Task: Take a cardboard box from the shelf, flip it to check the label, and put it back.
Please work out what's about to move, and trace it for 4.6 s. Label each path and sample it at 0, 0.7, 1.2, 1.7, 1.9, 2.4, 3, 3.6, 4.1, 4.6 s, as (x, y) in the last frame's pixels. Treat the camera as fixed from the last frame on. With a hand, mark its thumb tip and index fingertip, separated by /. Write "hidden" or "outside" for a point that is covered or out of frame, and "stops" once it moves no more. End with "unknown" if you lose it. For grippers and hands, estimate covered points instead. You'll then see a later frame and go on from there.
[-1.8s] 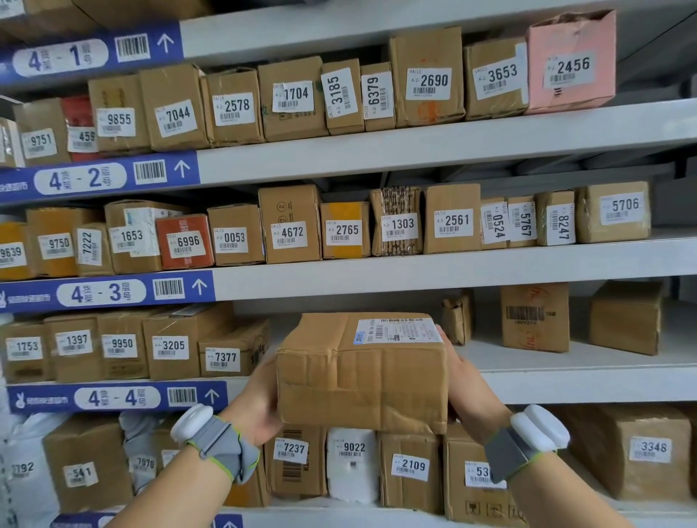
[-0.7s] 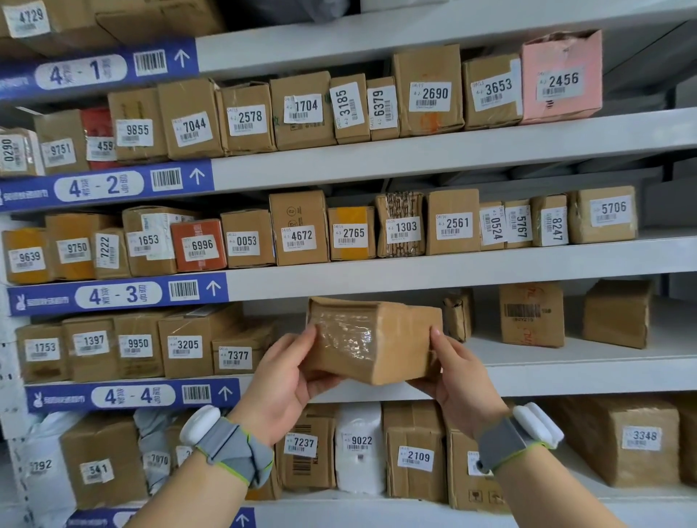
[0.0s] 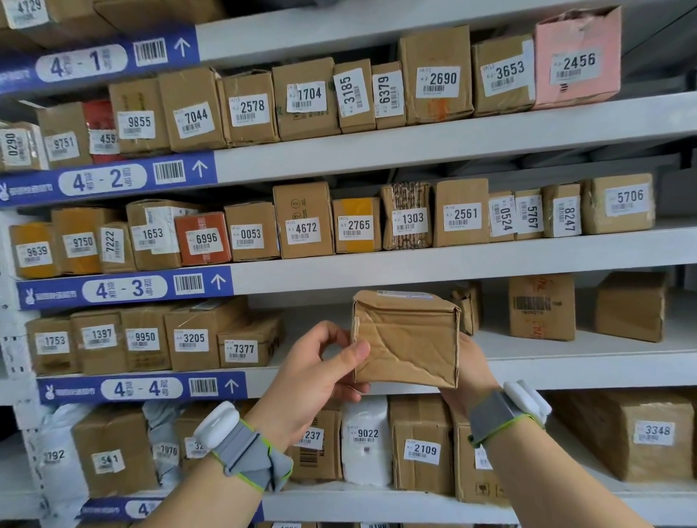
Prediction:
cardboard box labeled 8891: (406, 340) (388, 333) (371, 341) (373, 344) (377, 343) (364, 348) (366, 364) (337, 339) (310, 331) (295, 330)
left hand: (367, 346)/(354, 346) (344, 330)/(338, 316) (342, 344)/(336, 330) (323, 335)/(338, 325) (320, 325)/(337, 328) (331, 337)/(344, 340) (318, 311)/(337, 321) (303, 310)/(319, 309) (277, 326)/(279, 314) (251, 316)/(259, 302)
right hand: (435, 334)/(426, 326) (439, 318)/(442, 323) (454, 311)/(430, 320) (447, 313)/(416, 328) (430, 317)/(408, 313) (403, 347)/(410, 299) (397, 396)/(394, 345) (347, 368)/(358, 325) (313, 340)/(326, 322) (289, 333)/(302, 321)

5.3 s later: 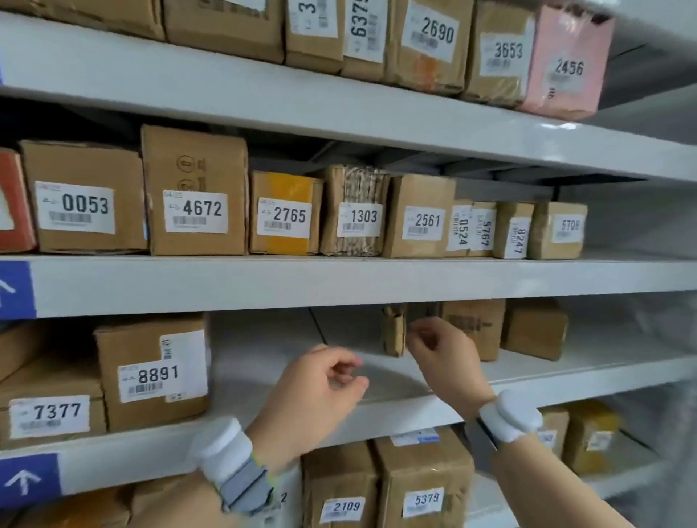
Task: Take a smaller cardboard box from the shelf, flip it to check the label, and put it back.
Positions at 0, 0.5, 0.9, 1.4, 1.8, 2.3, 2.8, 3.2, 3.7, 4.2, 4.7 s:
small flat cardboard box labeled 9648: (394, 330) (398, 322) (391, 323) (317, 349) (282, 371) (278, 376) (287, 391) (283, 384) (279, 388) (289, 377) (299, 389)
left hand: (365, 378)/(366, 364) (404, 327)/(390, 317) (387, 326)/(377, 321) (286, 357)/(290, 329) (227, 382)/(235, 347) (215, 389)/(228, 337) (242, 436)/(244, 366) (227, 419)/(244, 376) (209, 377)/(230, 390) (218, 397)/(221, 335) (239, 400)/(246, 390)
right hand: (411, 337)/(405, 331) (421, 333)/(411, 317) (410, 332)/(407, 320) (368, 363)/(362, 334) (334, 395)/(333, 352) (328, 419)/(326, 358) (338, 424)/(331, 397) (340, 410)/(343, 385) (329, 409)/(322, 378) (351, 369)/(341, 345) (367, 356)/(350, 403)

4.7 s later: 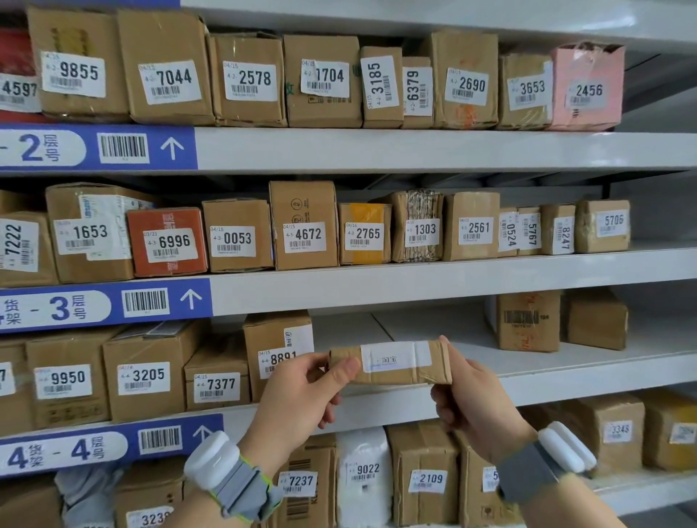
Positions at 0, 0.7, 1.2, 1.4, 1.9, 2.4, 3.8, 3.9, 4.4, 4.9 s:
small flat cardboard box labeled 9648: (390, 363) (412, 354) (402, 349) (390, 347) (390, 340) (392, 356) (331, 350) stops
left hand: (355, 362)/(352, 363) (374, 369)/(387, 344) (362, 351)/(364, 338) (358, 345)/(355, 340) (358, 344)/(376, 337) (369, 323)/(389, 327) (323, 374)/(322, 373) (315, 380)/(312, 379) (359, 383)/(364, 382) (433, 355)/(438, 358)
right hand: (439, 337)/(430, 375) (449, 329)/(397, 359) (441, 346)/(413, 348) (434, 348)/(419, 344) (422, 346)/(419, 324) (398, 372)/(401, 371) (339, 359)/(337, 361) (336, 357)/(335, 361) (368, 348)/(369, 327) (458, 337)/(454, 318)

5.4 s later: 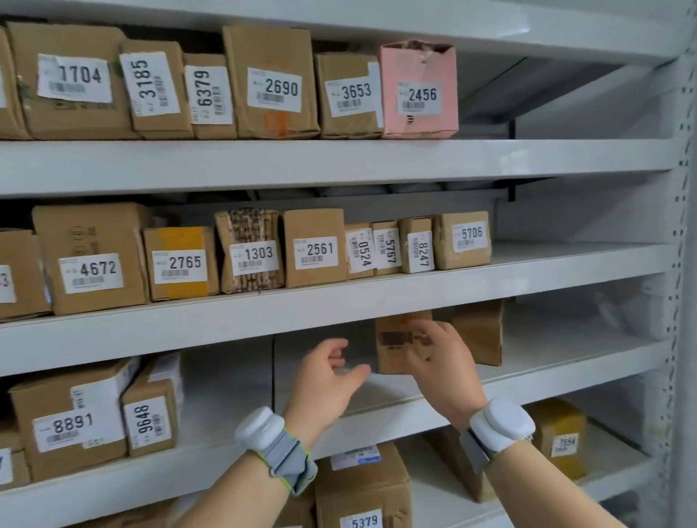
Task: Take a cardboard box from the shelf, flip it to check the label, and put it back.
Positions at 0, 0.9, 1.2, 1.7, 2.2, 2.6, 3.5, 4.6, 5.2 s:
cardboard box with red-printed tape labeled 3000: (402, 343) (409, 340) (394, 348) (373, 371) (362, 403) (352, 398) (350, 405) (346, 398) (354, 402)
left hand: (367, 364)/(348, 337) (431, 349)/(360, 319) (417, 371)/(352, 316) (362, 413)/(312, 330) (314, 466)/(293, 371) (305, 447)/(272, 367) (267, 398)/(292, 406) (252, 412)/(288, 424) (269, 409)/(302, 407)
right hand: (405, 344)/(404, 319) (423, 327)/(409, 342) (415, 344)/(407, 373) (436, 349)/(436, 331) (440, 396)/(402, 349) (429, 396)/(396, 351) (448, 380)/(398, 378) (448, 383)/(418, 421) (446, 380)/(413, 425)

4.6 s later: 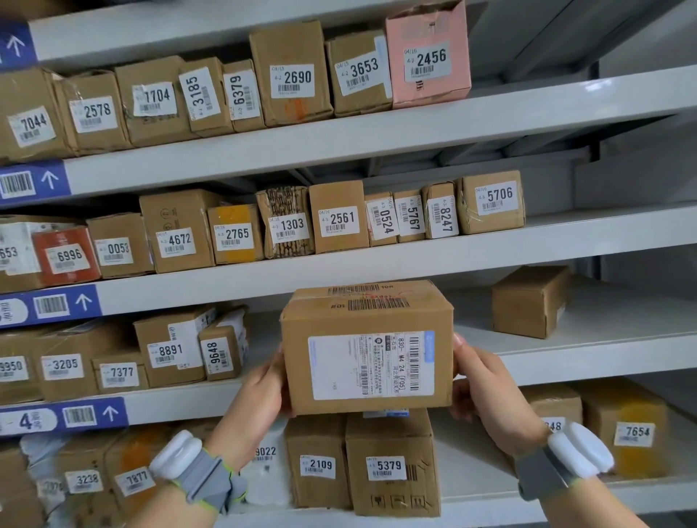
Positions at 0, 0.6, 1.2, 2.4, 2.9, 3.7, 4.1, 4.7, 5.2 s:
cardboard box with red-printed tape labeled 3000: (367, 348) (376, 354) (370, 364) (365, 342) (388, 334) (373, 330) (376, 330) (363, 335) (357, 328)
left hand: (284, 348)/(312, 361) (296, 347)/(324, 349) (293, 347)/(317, 346) (307, 320)/(317, 327) (347, 342)/(340, 342) (309, 338)/(317, 337) (306, 327)/(327, 322) (323, 336)/(325, 325) (300, 333)/(319, 321)
right hand: (451, 335)/(428, 372) (454, 334)/(431, 380) (445, 316)/(415, 338) (426, 315)/(408, 325) (413, 325)/(410, 329) (434, 306)/(424, 315) (422, 312)/(430, 322) (448, 305)/(419, 310) (429, 308)/(405, 303)

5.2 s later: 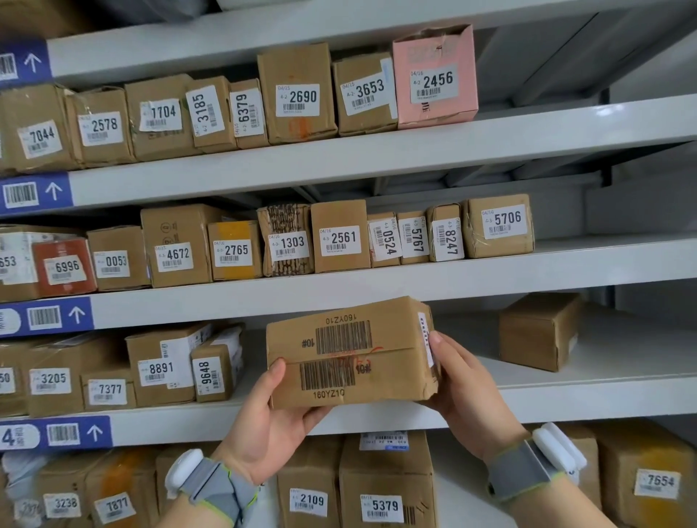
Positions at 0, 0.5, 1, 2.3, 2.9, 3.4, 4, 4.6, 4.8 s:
cardboard box with red-printed tape labeled 3000: (353, 354) (351, 372) (340, 377) (304, 387) (304, 372) (296, 356) (249, 358) (254, 349) (254, 349)
left hand: (292, 358)/(314, 344) (292, 357)/(315, 362) (295, 374)/(320, 368) (260, 319)/(290, 351) (263, 328)/(298, 336) (262, 341)/(285, 346) (224, 361)/(225, 357) (285, 360)/(289, 362) (348, 349)/(352, 350)
right hand: (430, 336)/(405, 329) (386, 356)/(380, 327) (369, 365)/(371, 321) (334, 414)/(320, 395) (325, 392)/(322, 363) (314, 371)/(317, 355) (268, 361)/(273, 341) (314, 349)/(328, 327) (376, 338)/(381, 318)

